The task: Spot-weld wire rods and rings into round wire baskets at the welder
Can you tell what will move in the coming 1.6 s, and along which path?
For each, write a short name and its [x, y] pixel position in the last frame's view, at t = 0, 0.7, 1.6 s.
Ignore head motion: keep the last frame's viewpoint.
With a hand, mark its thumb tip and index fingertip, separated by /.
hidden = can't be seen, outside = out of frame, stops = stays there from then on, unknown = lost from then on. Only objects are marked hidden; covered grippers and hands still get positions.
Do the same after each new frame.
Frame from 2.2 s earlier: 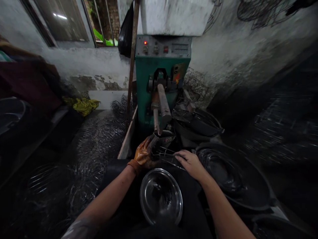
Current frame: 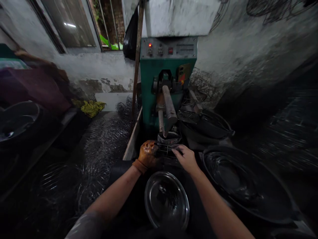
round wire basket: [166, 150] [164, 142] [164, 140]
left hand: [163, 155]/[159, 148] [161, 146]/[158, 138] [161, 144]/[158, 139]
right hand: [173, 148]/[173, 151] [170, 139]/[169, 140] [170, 137]/[170, 140]

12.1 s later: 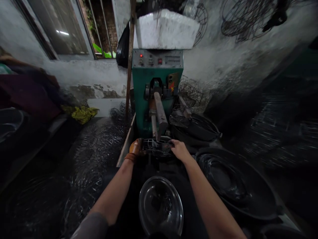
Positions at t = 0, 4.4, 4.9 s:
right hand: [171, 147]/[166, 143] [163, 143]/[158, 139] [163, 142]/[158, 140]

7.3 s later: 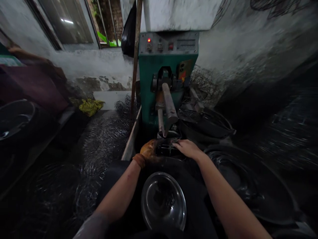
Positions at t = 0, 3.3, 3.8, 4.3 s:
round wire basket: [167, 148] [163, 141] stops
left hand: [162, 157]/[162, 142] [162, 141]/[159, 141] unknown
right hand: [174, 144]/[175, 147] [176, 166]/[174, 166] stops

